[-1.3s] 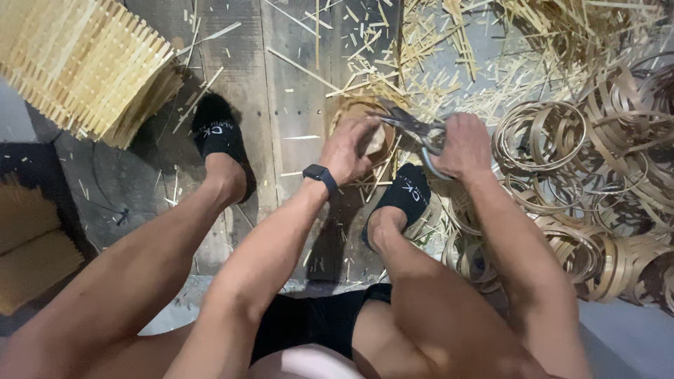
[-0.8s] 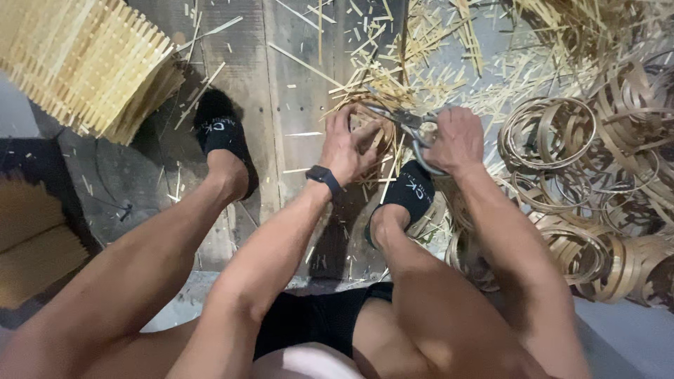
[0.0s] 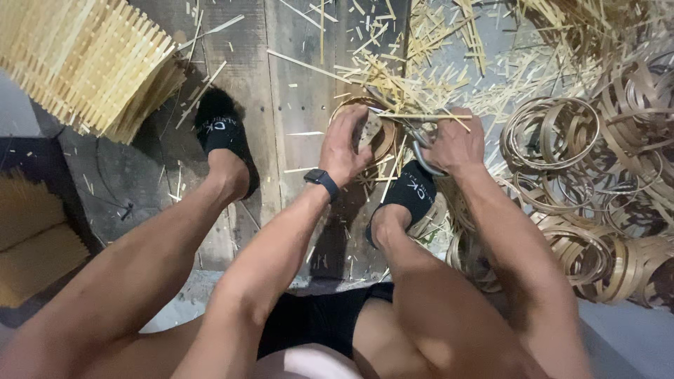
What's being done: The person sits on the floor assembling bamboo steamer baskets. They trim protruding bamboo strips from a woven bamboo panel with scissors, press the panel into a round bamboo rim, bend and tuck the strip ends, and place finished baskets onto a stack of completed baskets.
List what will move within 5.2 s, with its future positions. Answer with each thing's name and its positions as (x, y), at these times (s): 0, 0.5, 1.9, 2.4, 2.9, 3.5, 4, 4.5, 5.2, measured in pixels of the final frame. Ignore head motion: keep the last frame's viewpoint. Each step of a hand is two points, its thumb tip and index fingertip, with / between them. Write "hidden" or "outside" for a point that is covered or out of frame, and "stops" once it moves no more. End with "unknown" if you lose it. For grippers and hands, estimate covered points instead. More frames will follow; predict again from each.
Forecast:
large metal scissors: (411, 126) (411, 130) (464, 100) stops
round wooden mold with block base: (368, 131) (367, 132) (368, 158) (358, 140) (363, 135) (376, 135) (368, 119) (360, 126) (382, 127)
round woven bamboo basket: (363, 131) (365, 132) (366, 156) (357, 144) (363, 139) (363, 129) (354, 110) (344, 114) hidden
left hand: (362, 145)/(364, 107) (358, 150)/(370, 113) (364, 120)/(361, 116) (337, 147)/(340, 149) (352, 158)/(353, 151) (363, 112)/(362, 105) (361, 86)/(361, 84) (341, 84)/(339, 82) (337, 79)/(340, 63)
right hand: (428, 143)/(441, 135) (435, 140)/(441, 131) (391, 138)/(394, 133) (388, 152)/(385, 153) (379, 158)/(377, 157) (368, 140)/(374, 119) (363, 122)/(365, 126) (372, 127)/(370, 134) (398, 131)/(388, 135)

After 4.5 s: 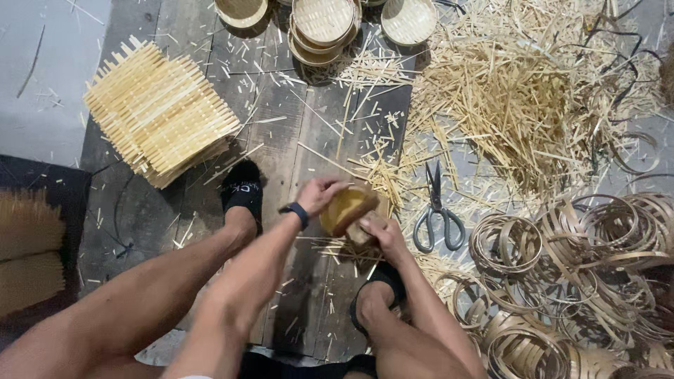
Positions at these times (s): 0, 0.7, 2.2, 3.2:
round wooden mold with block base: (356, 219) (374, 223) (337, 211) hidden
square woven bamboo panel: (160, 108) (160, 108) (236, 96) (341, 216)
left hand: (346, 185)/(344, 183) (344, 181)/(347, 171) (233, 115)/(238, 115) (316, 216)/(312, 210)
right hand: (366, 221)/(363, 227) (386, 228)/(377, 230) (355, 219)/(359, 204) (367, 226)/(375, 223)

